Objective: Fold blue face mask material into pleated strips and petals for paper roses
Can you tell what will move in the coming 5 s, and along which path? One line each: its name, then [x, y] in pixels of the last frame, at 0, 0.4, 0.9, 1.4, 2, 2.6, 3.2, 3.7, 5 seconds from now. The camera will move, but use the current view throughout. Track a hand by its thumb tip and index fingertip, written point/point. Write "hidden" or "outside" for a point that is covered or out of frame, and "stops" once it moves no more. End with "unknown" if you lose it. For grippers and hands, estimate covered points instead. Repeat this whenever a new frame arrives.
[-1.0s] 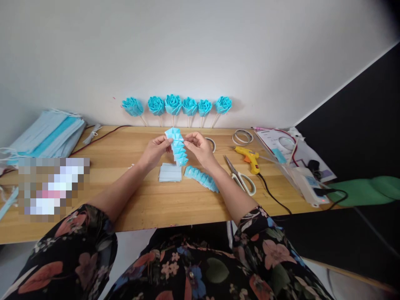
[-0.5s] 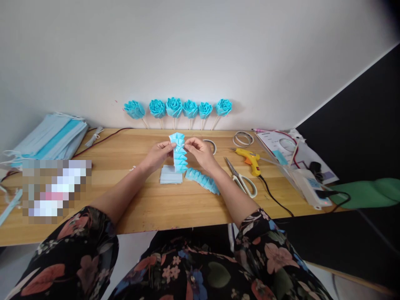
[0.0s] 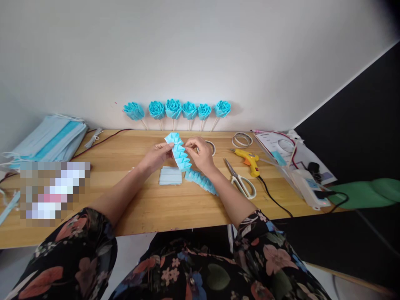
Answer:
right hand: [184, 146]/[185, 147] [183, 146]/[181, 146] [181, 148]/[179, 148] [181, 148]/[180, 150] [181, 148]/[179, 147] [183, 146]/[182, 149] [184, 147]/[183, 141] [185, 143]/[182, 135] [185, 143]/[182, 136]

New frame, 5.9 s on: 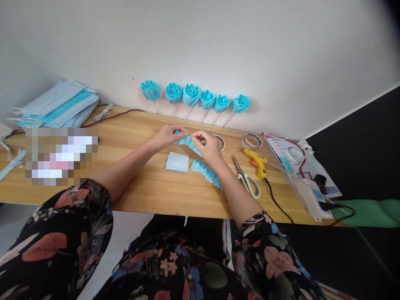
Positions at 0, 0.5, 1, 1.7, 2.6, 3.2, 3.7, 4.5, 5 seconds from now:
pleated blue mask petal strip: [189, 142] [191, 141] [191, 142] [197, 150] [196, 151] [196, 151] [196, 151] [196, 151] [193, 150]
blue and white mask petal piece: hidden hidden hidden [183, 134] [192, 136] [192, 140] [191, 142] [216, 144] hidden
small folded blue petal: hidden hidden hidden [177, 137] [186, 138] [186, 141] [184, 142] [180, 135] [182, 137]
left hand: [189, 135]/[186, 137] [189, 130]/[186, 135] [191, 136]/[186, 137] [187, 132]/[183, 134] [191, 131]/[186, 136] [192, 132]/[185, 140] [190, 134]/[187, 138] [183, 127]/[180, 133] [186, 130]/[181, 135]
right hand: [193, 138]/[191, 139] [194, 137]/[192, 140] [194, 138]/[192, 140] [198, 136]/[194, 136] [196, 134]/[193, 130] [194, 137]/[193, 135] [192, 139]/[191, 141] [212, 131]/[212, 139] [194, 145]/[191, 145]

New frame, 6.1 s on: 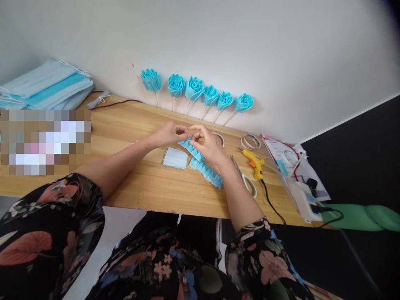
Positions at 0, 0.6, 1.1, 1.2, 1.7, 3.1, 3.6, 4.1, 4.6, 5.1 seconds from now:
pleated blue mask petal strip: [192, 149] [199, 140] [200, 141] [200, 141] [200, 129] [192, 144] stops
blue and white mask petal piece: hidden hidden hidden hidden hidden [214, 133] [202, 130] [197, 133] [197, 137] [197, 138]
left hand: [191, 136]/[187, 141] [195, 130]/[190, 137] [196, 137]/[190, 139] [196, 138]/[190, 139] [189, 129]/[185, 132] [199, 132]/[201, 132] [203, 130]/[200, 137] [196, 131]/[190, 140] [194, 144]/[189, 139] [189, 140]/[188, 143]
right hand: [191, 142]/[189, 129] [197, 134]/[199, 116] [195, 132]/[196, 119] [196, 131]/[196, 119] [205, 126]/[206, 115] [219, 130]/[220, 121] [204, 138]/[205, 117] [200, 133]/[199, 140] [198, 137]/[200, 147] [196, 138]/[197, 149]

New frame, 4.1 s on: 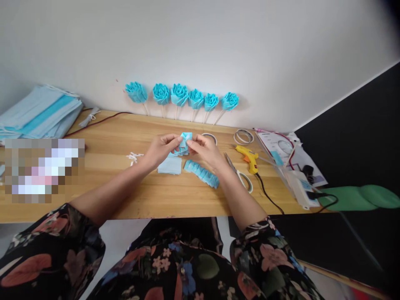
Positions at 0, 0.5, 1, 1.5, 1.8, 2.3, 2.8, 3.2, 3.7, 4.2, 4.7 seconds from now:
blue and white mask petal piece: [186, 139] [187, 142] [187, 143] [184, 143] [185, 141] [184, 141] [188, 139] [186, 143] [182, 143] [184, 144] [183, 151]
left hand: [184, 138]/[180, 147] [185, 150]/[180, 145] [180, 146]/[180, 149] [177, 143]/[177, 147] [181, 148]/[181, 152] [179, 148]/[179, 151] [179, 141]/[178, 138] [177, 148]/[180, 142] [176, 141]/[173, 145] [179, 140]/[175, 144] [182, 143]/[177, 147]
right hand: [188, 140]/[190, 145] [188, 143]/[191, 151] [186, 144]/[189, 154] [185, 148]/[190, 147] [187, 148]/[187, 147] [188, 147]/[189, 149] [189, 145]/[192, 148] [185, 150]/[188, 153] [183, 154]/[184, 155] [193, 140]/[192, 135] [186, 150]/[183, 138]

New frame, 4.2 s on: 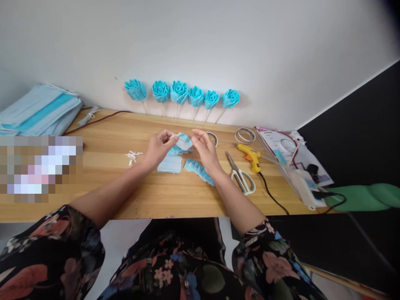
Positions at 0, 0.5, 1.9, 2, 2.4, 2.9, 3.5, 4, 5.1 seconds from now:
left hand: [179, 137]/[174, 141] [182, 140]/[176, 145] [186, 144]/[182, 148] [183, 142]/[180, 145] [181, 145]/[178, 151] [183, 147]/[179, 152] [186, 148]/[184, 148] [182, 136]/[180, 146] [185, 141]/[179, 153]
right hand: [193, 137]/[192, 133] [185, 147]/[183, 135] [190, 141]/[189, 129] [191, 141]/[190, 128] [192, 146]/[185, 143] [189, 145]/[188, 146] [187, 146]/[185, 132] [189, 143]/[186, 136] [187, 144]/[184, 136]

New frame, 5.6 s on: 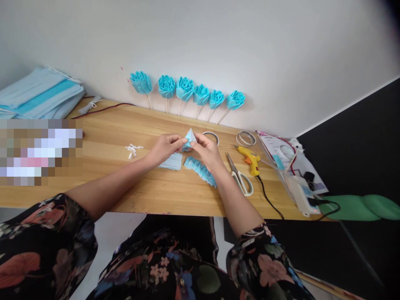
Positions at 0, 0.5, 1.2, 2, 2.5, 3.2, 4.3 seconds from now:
left hand: [189, 139]/[180, 150] [189, 139]/[177, 149] [189, 143]/[183, 147] [184, 135]/[177, 141] [186, 137]/[178, 144] [187, 140]/[179, 146] [189, 148]/[183, 151]
right hand: [189, 142]/[186, 133] [188, 143]/[184, 135] [193, 140]/[190, 131] [196, 139]/[195, 127] [188, 142]/[188, 142] [189, 141]/[190, 133] [191, 140]/[192, 141]

